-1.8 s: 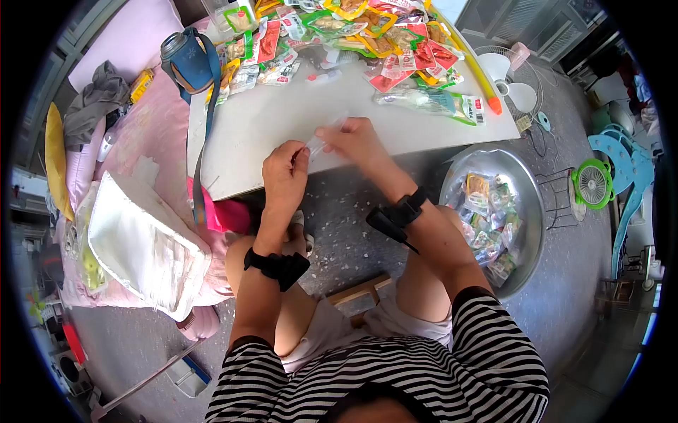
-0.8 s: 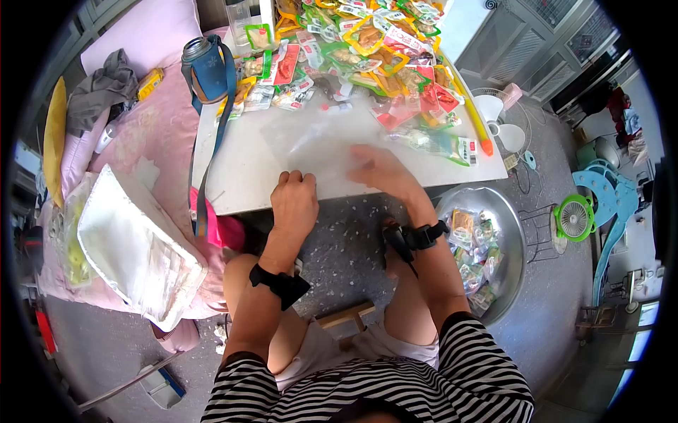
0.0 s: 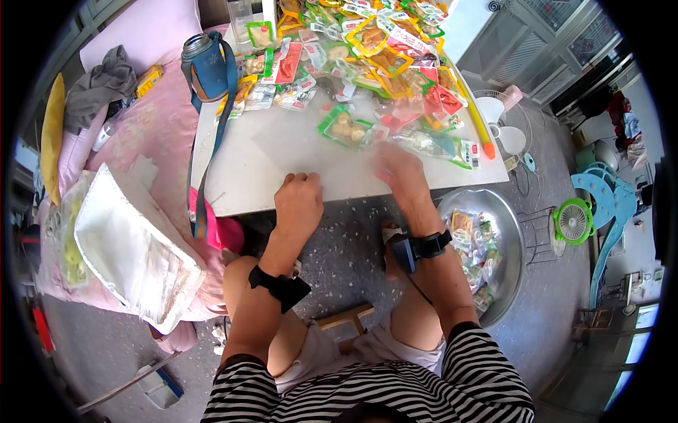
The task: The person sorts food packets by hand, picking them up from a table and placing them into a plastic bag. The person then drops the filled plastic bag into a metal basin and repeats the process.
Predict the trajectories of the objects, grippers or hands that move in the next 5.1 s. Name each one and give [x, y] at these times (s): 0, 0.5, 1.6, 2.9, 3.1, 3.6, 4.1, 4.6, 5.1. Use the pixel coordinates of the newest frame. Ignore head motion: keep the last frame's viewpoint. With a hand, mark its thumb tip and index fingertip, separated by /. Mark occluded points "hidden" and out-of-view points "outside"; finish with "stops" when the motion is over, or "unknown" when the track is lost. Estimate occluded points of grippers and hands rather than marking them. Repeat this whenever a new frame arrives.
clear plastic bag: [297, 143] [310, 143] [275, 143] [281, 155] [272, 161] [291, 149] [277, 147] [268, 148] [256, 151]
green snack packet: [350, 129] [347, 142] [367, 148] [306, 157] [291, 164] [298, 148] [286, 148] [276, 144] [268, 143]
left hand: [315, 188]/[314, 185] [312, 187]/[311, 188] [297, 185]/[295, 188] [308, 187]/[317, 169] [312, 190]/[322, 169] [316, 194]/[332, 172] [300, 191]/[308, 168] [287, 188]/[295, 165] [284, 188]/[284, 176]
right hand: [387, 146]/[380, 145] [371, 140]/[380, 133] [387, 153]/[384, 152] [336, 173]/[329, 171] [326, 176]/[317, 175] [331, 172]/[323, 171] [328, 189]/[316, 176] [310, 201]/[304, 189] [295, 215]/[297, 205]

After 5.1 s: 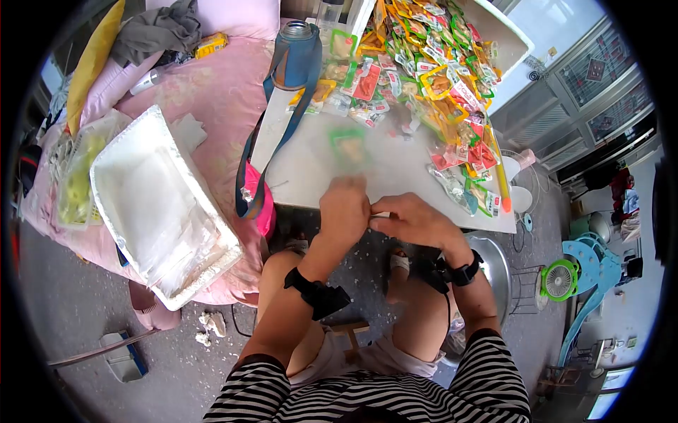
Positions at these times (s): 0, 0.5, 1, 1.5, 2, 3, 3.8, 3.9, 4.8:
clear plastic bag: [347, 153] [352, 160] [356, 160] [365, 159] [364, 158] [362, 158] [359, 159] [360, 157] [356, 150]
green snack packet: [349, 149] [355, 155] [358, 155] [364, 157] [363, 156] [364, 156] [357, 151] [358, 150] [344, 155]
green snack packet: hidden hidden [370, 92] [433, 206] [416, 187] [400, 215] [386, 195] [385, 189] [365, 141]
left hand: [360, 193]/[364, 184] [361, 210]/[362, 206] [364, 205]/[365, 202] [365, 201]/[367, 196] [371, 203]/[371, 196] [378, 197]/[386, 184] [373, 190]/[382, 176] stops
right hand: [375, 220]/[374, 212] [355, 61]/[360, 66] [375, 75]/[373, 80] [445, 183]/[443, 178] [412, 205]/[432, 197] [402, 219]/[398, 210] [397, 190]/[393, 182] [393, 187]/[389, 181] [377, 187]/[364, 177]

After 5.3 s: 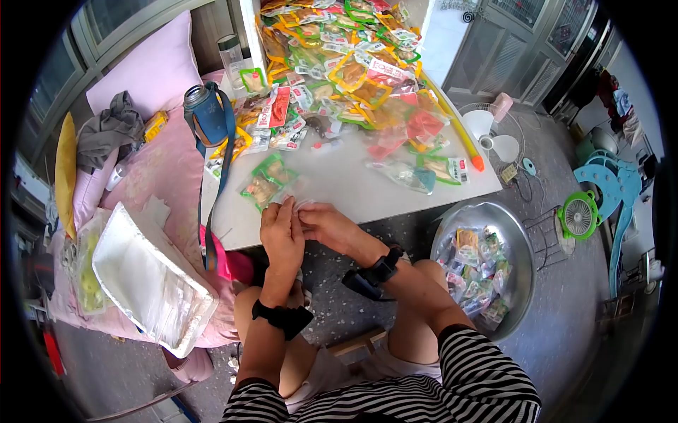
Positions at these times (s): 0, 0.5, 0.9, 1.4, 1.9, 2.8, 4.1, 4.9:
clear plastic bag: [275, 184] [282, 184] [281, 186] [278, 189] [277, 188] [268, 193] [261, 188] [279, 187]
green snack packet: [262, 192] [266, 189] [265, 192] [261, 193] [261, 194] [255, 197] [248, 195] [261, 194]
green snack packet: [279, 172] [285, 173] [285, 174] [283, 176] [282, 177] [275, 181] [266, 179] [281, 178]
green snack packet: hidden hidden hidden hidden [374, 174] [354, 213] [266, 185] [279, 184]
left hand: [289, 214]/[291, 197] [289, 212]/[291, 198] [295, 214]/[293, 198] [296, 221]/[293, 205] [293, 218]/[292, 208] [296, 215]/[296, 207] [288, 218]/[290, 197] [303, 222]/[302, 201]
right hand: [302, 213]/[290, 212] [300, 214]/[288, 214] [377, 144]/[367, 144] [395, 122]/[394, 117] [397, 160]/[392, 158] [369, 195]/[364, 194] [297, 204]/[289, 198] [318, 178]/[317, 184]

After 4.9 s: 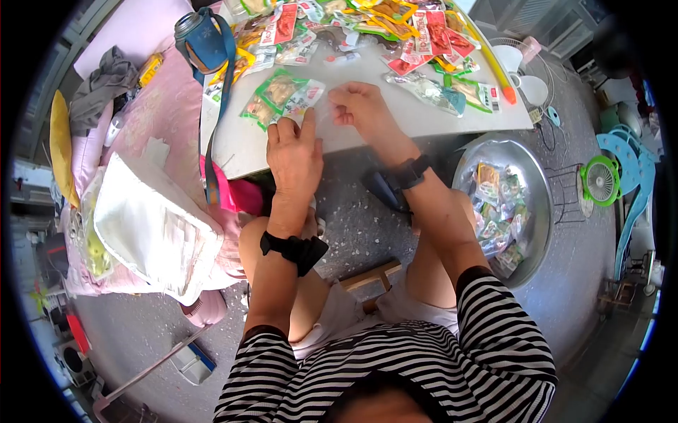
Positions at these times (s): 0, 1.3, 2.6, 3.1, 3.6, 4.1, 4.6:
clear plastic bag: [286, 102] [513, 221] hidden hidden hidden hidden hidden
clear plastic bag: hidden hidden [173, 244] [158, 238] [270, 109] [312, 99] [310, 99]
left hand: [315, 140]/[313, 115] [346, 148]/[342, 119] [159, 256]/[159, 257] [157, 233]/[153, 259] [316, 134]/[283, 145] [320, 127]/[311, 137] [321, 139]/[322, 129]
right hand: [332, 89]/[331, 97] [532, 233]/[528, 234] [333, 114]/[327, 121] [338, 114]/[333, 121] [325, 121]/[322, 124] [345, 116]/[348, 122] [415, 93]/[427, 75]

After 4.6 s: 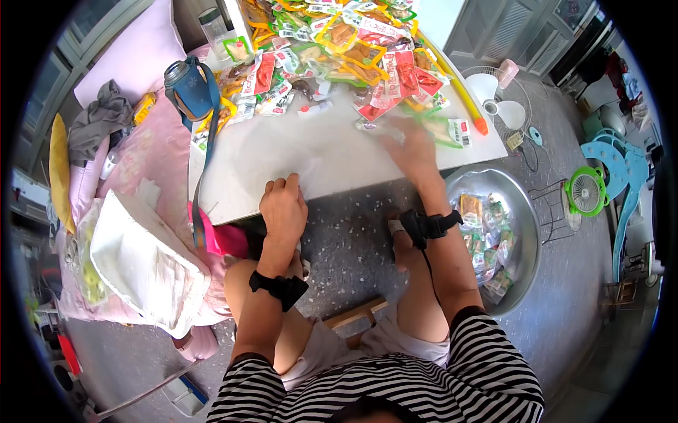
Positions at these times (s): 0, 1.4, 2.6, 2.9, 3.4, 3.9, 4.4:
clear plastic bag: [284, 151] [263, 160] [250, 161] [257, 161] [267, 173] [274, 152] [277, 161]
pale blue chicken foot packet: [397, 131] [343, 170] [337, 168] [331, 177] [300, 177] [277, 154] [273, 162]
right hand: [381, 140]/[392, 120] [367, 166]/[362, 160] [359, 165]/[353, 161] [344, 171]/[338, 170] [329, 177]/[328, 180] [316, 170]/[312, 160] [331, 167]/[324, 165]

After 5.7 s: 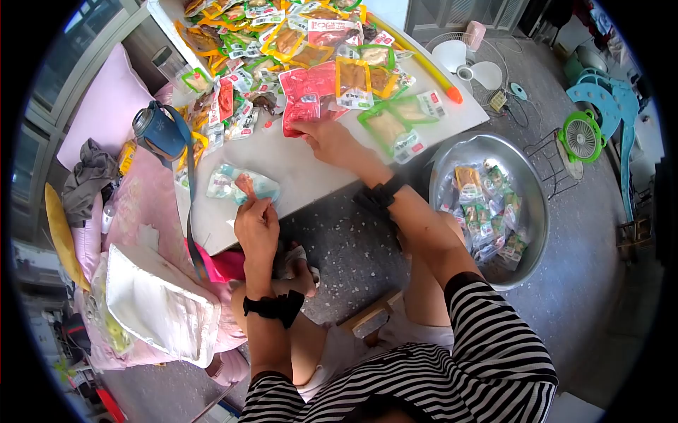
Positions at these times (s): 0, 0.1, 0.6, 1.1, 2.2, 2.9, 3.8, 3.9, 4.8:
clear plastic bag: [242, 188] [242, 189] [239, 187] [235, 191] [230, 187] [233, 189] [226, 187] [227, 187] [214, 189]
pale blue chicken foot packet: [244, 185] [244, 186] [240, 185] [237, 187] [230, 184] [234, 185] [227, 185] [229, 185] [216, 186]
red snack packet: [301, 114] [304, 132] [312, 150] stops
red snack packet: [309, 81] [309, 81] [309, 81] [309, 81] hidden hidden hidden hidden [300, 122]
green packet with white label: [390, 130] [390, 130] [367, 122] [350, 146] [345, 162] stops
yellow-edged snack packet: [285, 38] [285, 38] [285, 38] [285, 38] [283, 41] [284, 77] [261, 131] stops
left hand: [268, 208]/[269, 201] [269, 208]/[269, 201] [267, 209]/[268, 207] [262, 210]/[262, 206] [267, 209]/[264, 198] [268, 208]/[265, 201] [255, 208]/[255, 208] [256, 210]/[256, 201] [233, 210]/[235, 205]
right hand: [306, 144]/[295, 130] [313, 147]/[305, 129] [352, 139]/[355, 113] [343, 134]/[349, 129] [271, 72]/[281, 61] [304, 102]/[302, 93] [277, 83]/[280, 66] [290, 70]/[297, 58] [272, 163]/[271, 141]

